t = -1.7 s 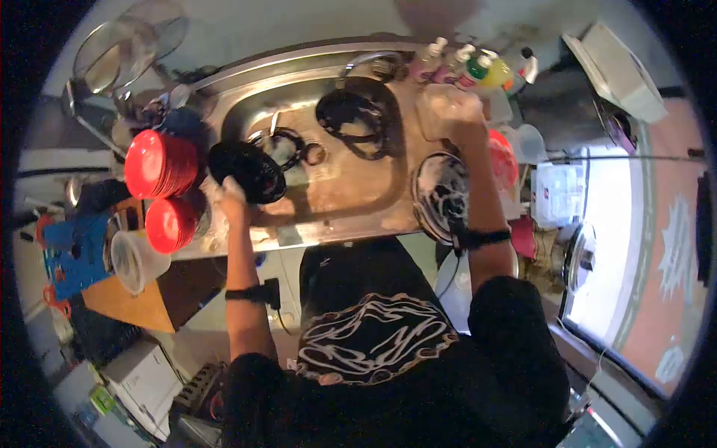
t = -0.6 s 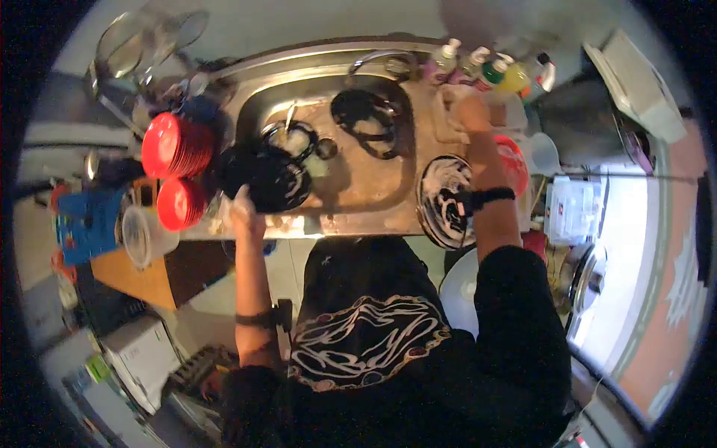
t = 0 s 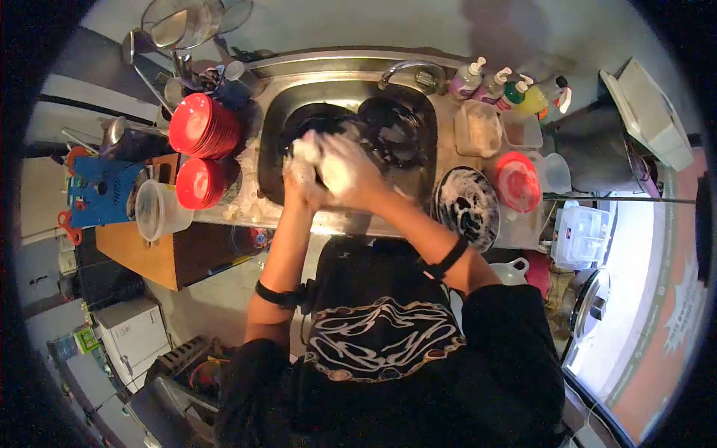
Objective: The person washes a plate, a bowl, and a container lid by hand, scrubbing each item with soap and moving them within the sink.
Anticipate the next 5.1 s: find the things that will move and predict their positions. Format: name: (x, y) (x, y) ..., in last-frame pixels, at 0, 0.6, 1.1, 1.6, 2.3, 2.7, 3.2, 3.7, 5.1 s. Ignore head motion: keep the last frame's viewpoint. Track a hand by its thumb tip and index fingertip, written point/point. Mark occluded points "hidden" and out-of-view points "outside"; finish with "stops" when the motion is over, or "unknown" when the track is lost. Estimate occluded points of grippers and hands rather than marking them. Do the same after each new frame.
black plate: (323, 137) (322, 149) (342, 152) (326, 132) (302, 124) (282, 114) (282, 119) (275, 124) (279, 82)
soapy pink sponge: (325, 157) (347, 140) (341, 131) (316, 146) (278, 110) (284, 132) (297, 127) (288, 140) (317, 114)
left hand: (301, 139)/(318, 137) (290, 143)/(305, 141) (307, 143)/(322, 139) (279, 128)/(307, 126) (253, 127)/(274, 126) (224, 118)/(256, 108) (224, 120)/(261, 106) (219, 124)/(253, 107) (259, 123)/(274, 112)
right hand: (320, 181)/(312, 153) (345, 152)/(336, 138) (330, 139)/(329, 125) (311, 156)/(299, 130) (276, 136)/(254, 106) (281, 160)/(270, 130) (292, 152)/(282, 127) (290, 163)/(277, 137) (281, 107)/(297, 86)

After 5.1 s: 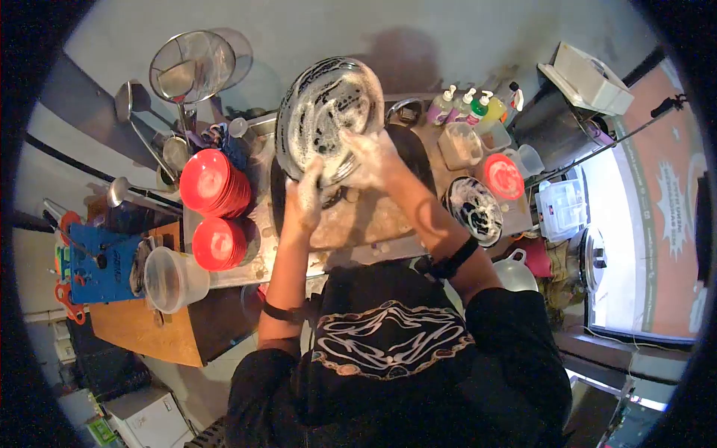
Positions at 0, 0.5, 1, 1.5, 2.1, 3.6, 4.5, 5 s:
black plate: (329, 121) (320, 122) (351, 144) (355, 156) (344, 166) (313, 161) (335, 151) (352, 164)
soapy pink sponge: (367, 146) (361, 165) (390, 108) (336, 147) (362, 137) (384, 120) (358, 161) (356, 107)
left hand: (317, 158)/(322, 150) (307, 142)/(317, 141) (330, 156)/(326, 154) (324, 164)/(321, 150) (318, 168)/(319, 164) (265, 159)/(271, 150) (297, 155)/(313, 165) (322, 167)/(325, 173)
right hand: (342, 140)/(339, 125) (343, 144)/(349, 124) (377, 118)/(373, 95) (335, 153)/(337, 139) (359, 142)/(356, 126) (368, 125)/(364, 116) (352, 177)/(345, 153) (344, 114)/(345, 107)

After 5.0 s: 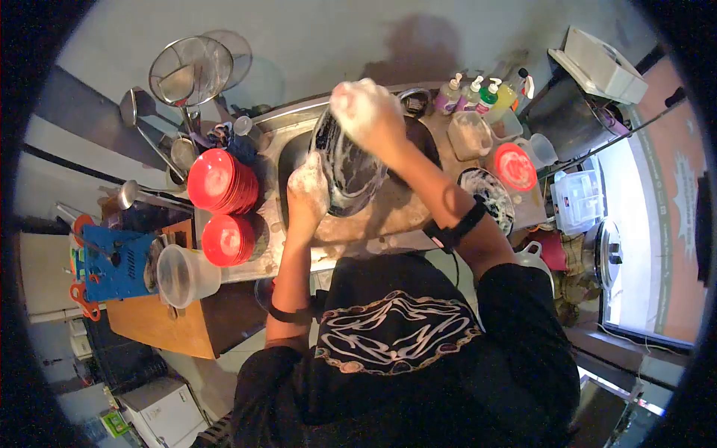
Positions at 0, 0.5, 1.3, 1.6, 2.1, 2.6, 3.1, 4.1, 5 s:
black plate: (348, 159) (331, 125) (373, 146) (347, 124) (362, 143) (394, 177) (471, 198) (482, 200) (482, 200)
black plate: hidden hidden hidden hidden hidden hidden (360, 174) (319, 190) (312, 202)
soapy pink sponge: (347, 101) (324, 169) (337, 131) (400, 115) (363, 164) (405, 169) (504, 211) (481, 207) (495, 136)
left hand: (317, 164)/(321, 169) (297, 149)/(307, 153) (329, 170)/(334, 150) (307, 142)/(304, 127) (327, 138)/(334, 139) (367, 168)/(365, 174) (439, 174)/(437, 159) (337, 199)/(337, 203) (315, 206)/(314, 207)
right hand: (335, 109)/(336, 102) (327, 185)/(314, 163) (335, 137)/(337, 127) (383, 100)/(372, 100) (356, 184)/(352, 168) (399, 184)/(402, 153) (494, 209)/(498, 198) (481, 210)/(484, 196) (493, 137)/(495, 129)

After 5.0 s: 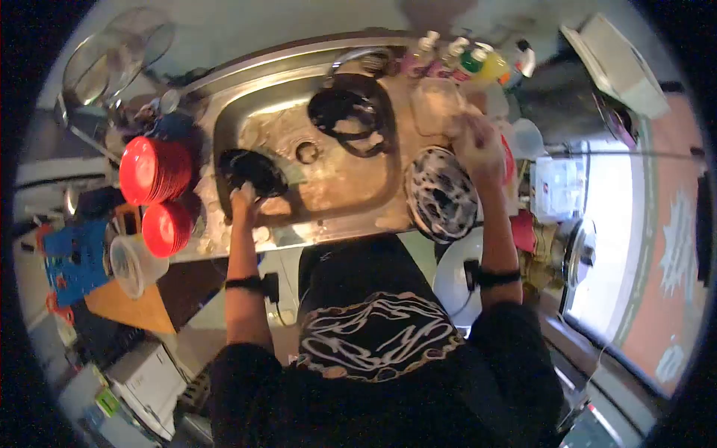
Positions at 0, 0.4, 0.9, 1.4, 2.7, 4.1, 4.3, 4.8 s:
black plate: (252, 174) (243, 196) (230, 217) (256, 177) (267, 137) (279, 168) (271, 164) (210, 92)
soapy pink sponge: (468, 125) (441, 100) (437, 105) (444, 89) (265, 187) (252, 106) (222, 105) (292, 96)
left hand: (251, 182)/(252, 182) (254, 225)/(244, 214) (241, 245)/(230, 237) (234, 193)/(249, 183) (231, 145)/(254, 156) (253, 167)/(252, 157) (235, 161)/(230, 143) (208, 129)/(217, 117)
right hand: (465, 127)/(470, 114) (437, 95)/(439, 92) (428, 100)/(428, 100) (431, 84)/(431, 79) (262, 182)/(272, 170) (248, 129)/(246, 111) (226, 124)/(220, 96) (257, 113)/(252, 110)

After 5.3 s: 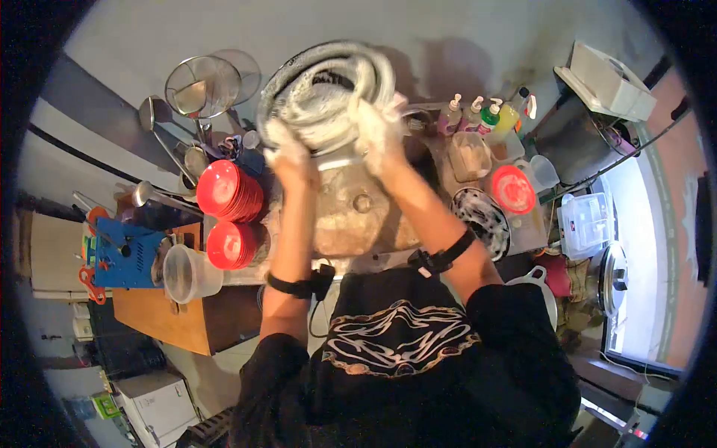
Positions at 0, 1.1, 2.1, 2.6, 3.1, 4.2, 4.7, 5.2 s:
black plate: (326, 97) (348, 114) (313, 133) (343, 137) (341, 128) (337, 127) (340, 146) (346, 160)
soapy pink sponge: (391, 108) (417, 80) (348, 145) (353, 108) (357, 74) (328, 159) (336, 100) (307, 116)
left hand: (284, 127)/(291, 123) (307, 126)/(309, 124) (284, 133)/(304, 121) (317, 144)/(321, 138) (302, 130)/(293, 134) (313, 136)/(306, 134) (309, 155)/(307, 138) (312, 161)/(306, 137)
right hand: (358, 98)/(362, 96) (389, 98)/(387, 88) (345, 152)/(348, 124) (339, 125)/(344, 95) (345, 99)/(344, 73) (324, 152)/(321, 120) (321, 104)/(317, 85) (307, 127)/(298, 103)

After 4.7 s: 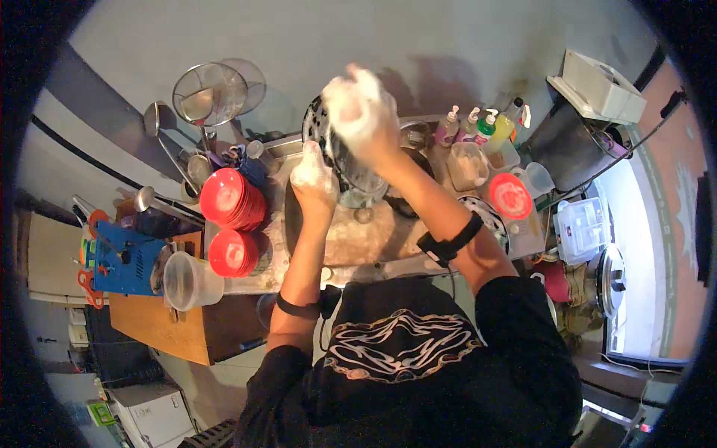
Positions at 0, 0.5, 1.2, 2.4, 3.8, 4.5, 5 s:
black plate: (347, 152) (353, 166) (354, 137) (361, 168) (324, 145) (371, 155) (399, 172)
soapy pink sponge: (346, 108) (318, 122) (336, 149) (333, 127) (389, 135) (385, 187) (396, 158)
left hand: (317, 160)/(316, 144) (321, 167)/(316, 143) (319, 142)/(333, 156) (341, 159)/(342, 154) (276, 142)/(292, 129) (357, 164)/(366, 169) (380, 186)/(379, 183)
right hand: (332, 111)/(328, 93) (318, 132)/(311, 110) (334, 156)/(335, 134) (326, 124)/(328, 110) (360, 144)/(360, 137) (375, 192)/(372, 175) (383, 162)/(388, 145)

